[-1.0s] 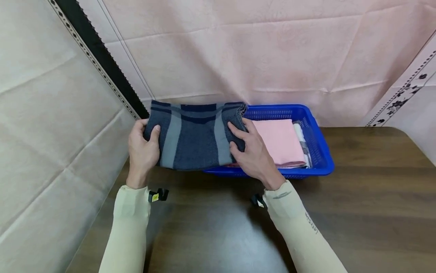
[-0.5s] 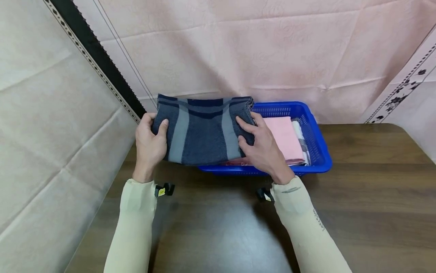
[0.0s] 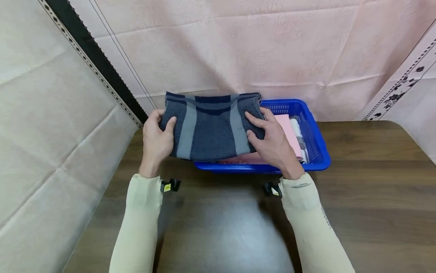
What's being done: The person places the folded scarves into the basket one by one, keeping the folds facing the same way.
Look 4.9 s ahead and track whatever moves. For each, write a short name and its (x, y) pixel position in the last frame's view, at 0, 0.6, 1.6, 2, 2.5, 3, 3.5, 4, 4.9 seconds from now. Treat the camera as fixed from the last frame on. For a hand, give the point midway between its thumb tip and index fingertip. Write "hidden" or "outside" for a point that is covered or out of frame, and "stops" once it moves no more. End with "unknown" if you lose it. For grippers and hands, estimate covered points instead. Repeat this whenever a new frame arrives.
folded dark blue and gray plaid scarf: (212, 127) (226, 124) (247, 126) (252, 128) (253, 130) (254, 133) stops
left hand: (171, 115) (185, 110) (207, 111) (213, 113) (211, 118) (210, 121) (210, 122) (214, 131) (222, 133)
right hand: (245, 121) (259, 118) (280, 120) (286, 122) (288, 126) (290, 132) (293, 136) (296, 138) (300, 136)

